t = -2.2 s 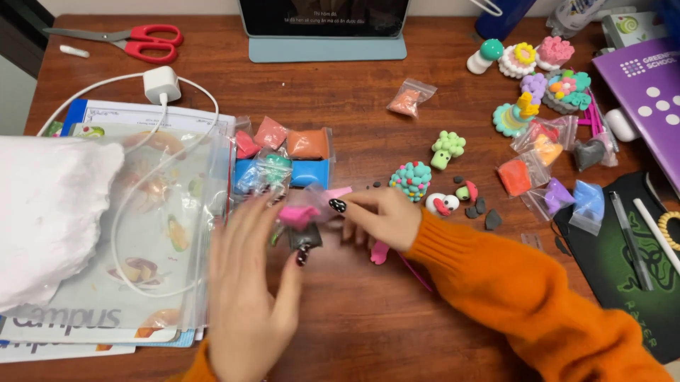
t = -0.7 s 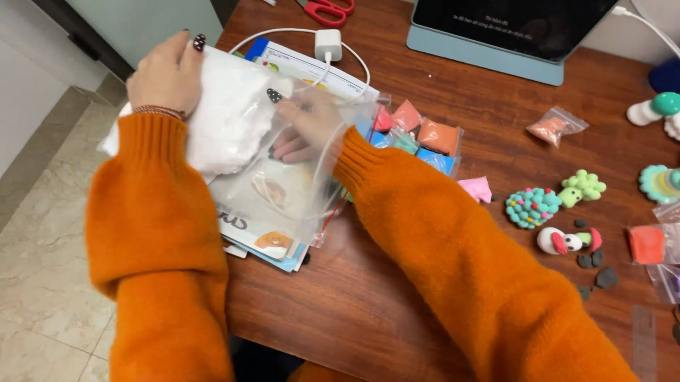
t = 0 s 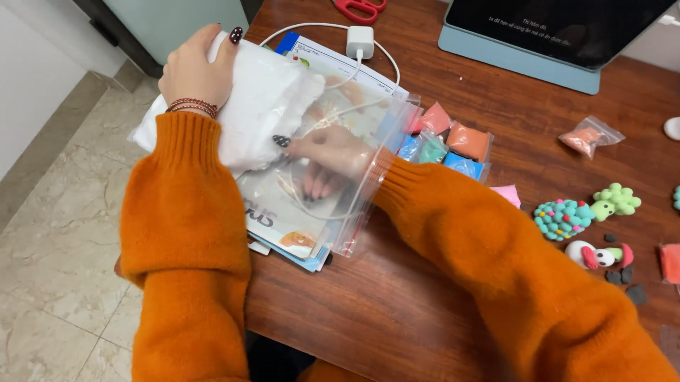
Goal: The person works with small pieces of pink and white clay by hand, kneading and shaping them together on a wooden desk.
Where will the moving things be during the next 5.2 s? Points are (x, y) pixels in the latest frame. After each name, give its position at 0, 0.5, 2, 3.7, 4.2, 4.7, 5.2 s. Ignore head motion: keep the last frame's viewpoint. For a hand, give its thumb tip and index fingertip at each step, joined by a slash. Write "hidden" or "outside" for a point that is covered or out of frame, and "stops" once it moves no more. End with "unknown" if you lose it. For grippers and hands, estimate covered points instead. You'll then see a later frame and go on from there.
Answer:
large zip bag of white clay: (274, 129) (270, 128) (263, 127) (288, 133) (300, 139) stops
piece of white clay: hidden hidden hidden (604, 243) (513, 289) (467, 262) (477, 288)
piece of hot pink clay: (520, 270) (520, 270) (520, 270) (520, 270) (520, 270) (534, 269) (549, 269)
left hand: (230, 39)/(220, 29) (236, 35)/(224, 29) (233, 31)/(224, 35) (334, 72)/(357, 33) (524, 292)/(532, 296) (475, 266)/(468, 283) (476, 276)/(483, 279)
right hand: (281, 150)/(292, 159) (248, 141)/(272, 163) (257, 118)/(271, 152) (604, 220)/(542, 205) (605, 294)/(534, 245) (529, 270)/(525, 259) (560, 283)/(551, 264)

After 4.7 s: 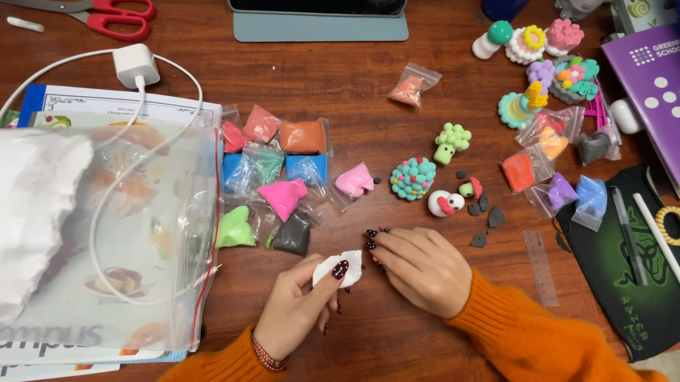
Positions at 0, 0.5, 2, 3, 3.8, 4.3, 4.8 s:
small bag of hot pink clay: (283, 197) (283, 197) (283, 197) (283, 197) (300, 190) (344, 231) (347, 259)
piece of white clay: (338, 270) (355, 291) (343, 268) stops
piece of hot pink clay: (387, 260) (397, 255) hidden hidden (380, 327) (432, 272) (406, 234)
left hand: (342, 275)/(343, 293) (346, 284)/(355, 282) (382, 321)/(374, 330) (294, 270)/(295, 225) (321, 215)/(293, 173) (368, 246)/(335, 209) (365, 271)/(342, 221)
right hand: (384, 261)/(377, 252) (410, 265)/(398, 248) (372, 338)/(385, 319) (354, 289)/(343, 266) (373, 329)/(389, 322) (428, 273)/(414, 282) (412, 240)/(400, 224)

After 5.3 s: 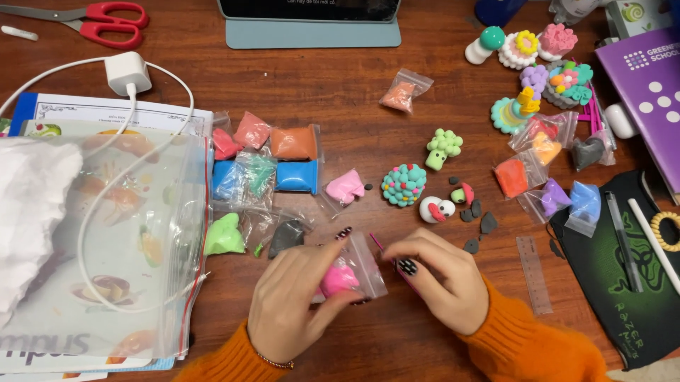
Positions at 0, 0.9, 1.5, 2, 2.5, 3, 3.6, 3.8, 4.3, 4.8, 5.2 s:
small bag of hot pink clay: (345, 274) (385, 289) (380, 304) (378, 310) (382, 324) (362, 299) (336, 279) (348, 282) (362, 297) (361, 291) (322, 258)
piece of hot pink clay: hidden hidden (370, 263) (370, 263) (370, 263) (370, 263) (375, 262) (392, 249) hidden hidden hidden
left hand: (362, 293)/(343, 240) (392, 347)/(363, 308) (379, 334)/(379, 345) (376, 328)/(378, 343) (395, 336)/(388, 288) (359, 298)/(358, 262) (346, 281)/(331, 241) (354, 284)/(345, 240) (370, 297)/(365, 253) (368, 296)/(363, 250) (331, 262)/(314, 228)
right hand: (407, 264)/(385, 260) (387, 315)/(419, 325) (379, 367)/(405, 352) (392, 321)/(426, 331) (384, 315)/(411, 327) (405, 276)/(402, 283) (375, 262)/(376, 261) (400, 255)/(403, 252) (382, 291)/(371, 289) (396, 330)/(367, 299) (415, 280)/(400, 266)

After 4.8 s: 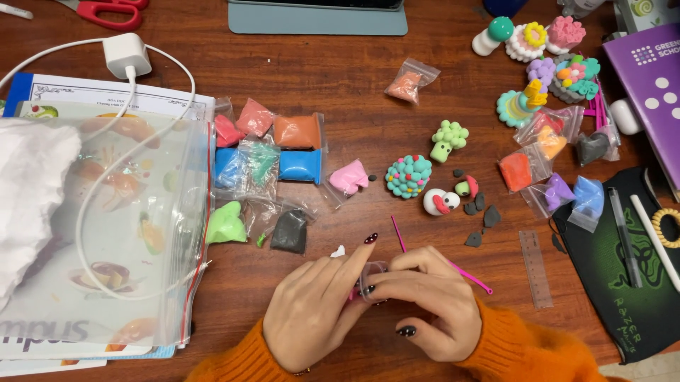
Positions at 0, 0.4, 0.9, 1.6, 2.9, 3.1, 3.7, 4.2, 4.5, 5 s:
small bag of hot pink clay: (364, 284) (326, 250) (286, 225) (263, 253) stops
piece of white clay: (338, 253) (338, 253) (338, 253) (357, 280) (372, 305) (375, 298) (371, 294) (367, 292) (373, 295) (373, 300)
small dab of hot pink clay: (322, 275) (322, 275) (322, 275) (352, 281) (364, 304) (373, 296) (371, 291) (369, 289) (373, 292) (371, 298)
left hand: (372, 290)/(367, 244) (335, 255)/(318, 220) (293, 232)/(279, 185) (358, 286)/(371, 264) (359, 286)/(357, 301) (363, 285)/(363, 301) (350, 277)/(356, 298) (346, 273)/(358, 270) (397, 343)/(382, 281) (393, 329)/(381, 248)
right hand: (403, 324)/(372, 292) (421, 274)/(405, 260) (334, 287)/(327, 266) (368, 292)/(364, 274) (369, 302)/(381, 304) (376, 294)/(385, 297) (389, 291)/(386, 307) (375, 314)/(382, 308) (371, 303)/(387, 305) (375, 304)/(390, 291)

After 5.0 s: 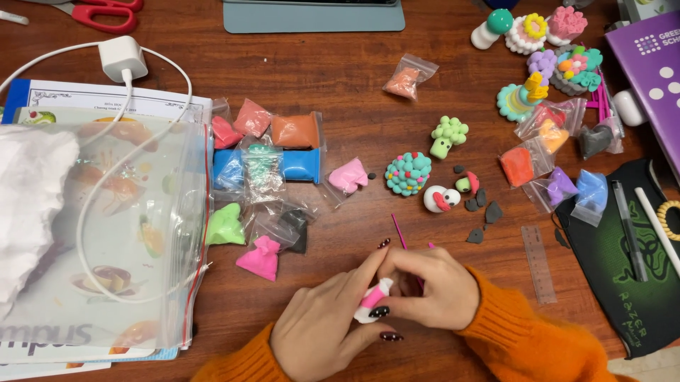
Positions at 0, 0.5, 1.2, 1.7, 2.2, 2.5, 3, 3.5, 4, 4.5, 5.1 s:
piece of white clay: (373, 300) (374, 299) (390, 300) (366, 266) (387, 291) (383, 300) (372, 288) (369, 287) (379, 301) (386, 335) (375, 293)
small dab of hot pink clay: (372, 298) (378, 295) (389, 291) (365, 252) (388, 287) (385, 294) (373, 286) (363, 282) (377, 296) (376, 326) (364, 284)
left hand: (393, 329)/(380, 247) (388, 314)/(366, 292) (372, 309)/(380, 309) (360, 278)/(367, 277) (369, 294)/(393, 288) (367, 286)/(372, 299) (378, 297)/(380, 286) (366, 292)/(375, 244) (377, 311)/(385, 270) (380, 330)/(351, 343) (389, 328)/(371, 302)
right hand: (376, 304)/(390, 291) (370, 303)/(375, 301) (410, 274)/(404, 289) (422, 270)/(415, 291) (378, 306)/(394, 261) (374, 335)/(402, 307) (375, 300)/(398, 300) (366, 313)/(404, 296) (375, 313)/(390, 313) (388, 359)/(414, 341) (367, 330)/(393, 317)

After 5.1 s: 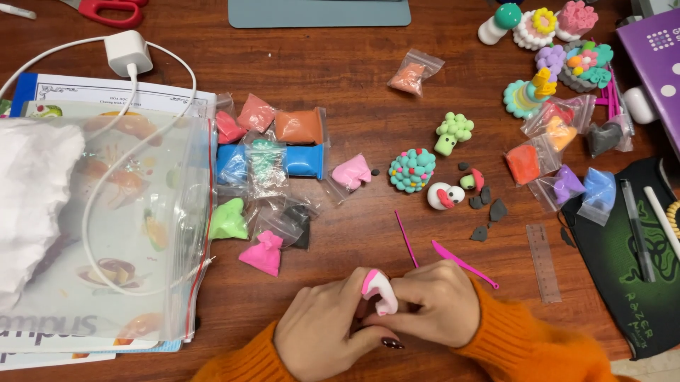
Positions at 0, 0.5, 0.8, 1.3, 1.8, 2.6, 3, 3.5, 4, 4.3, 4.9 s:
piece of white clay: (379, 291) (388, 304) (383, 316) (394, 327) (384, 298) (380, 320) (385, 323) (386, 334) (385, 330) (391, 311) (398, 297)
small dab of hot pink clay: (369, 281) (383, 299) hidden hidden hidden hidden hidden hidden hidden hidden hidden
left hand: (393, 325)/(375, 300) (391, 318)/(373, 313) (397, 326)/(370, 316) (399, 335)/(379, 341) (388, 314)/(367, 312) (396, 329)/(369, 318) (394, 327)/(369, 332) (375, 316)/(360, 331) (405, 373)/(380, 327) (397, 335)/(369, 325) (374, 299)/(368, 314)
right hand: (371, 327)/(397, 314) (364, 333)/(406, 301) (371, 327)/(401, 313) (397, 302)/(420, 322) (372, 329)/(405, 287) (377, 342)/(405, 325) (376, 343)/(398, 337) (374, 352)/(425, 336) (374, 340)/(402, 324) (385, 319)/(402, 325) (418, 299)/(429, 306)

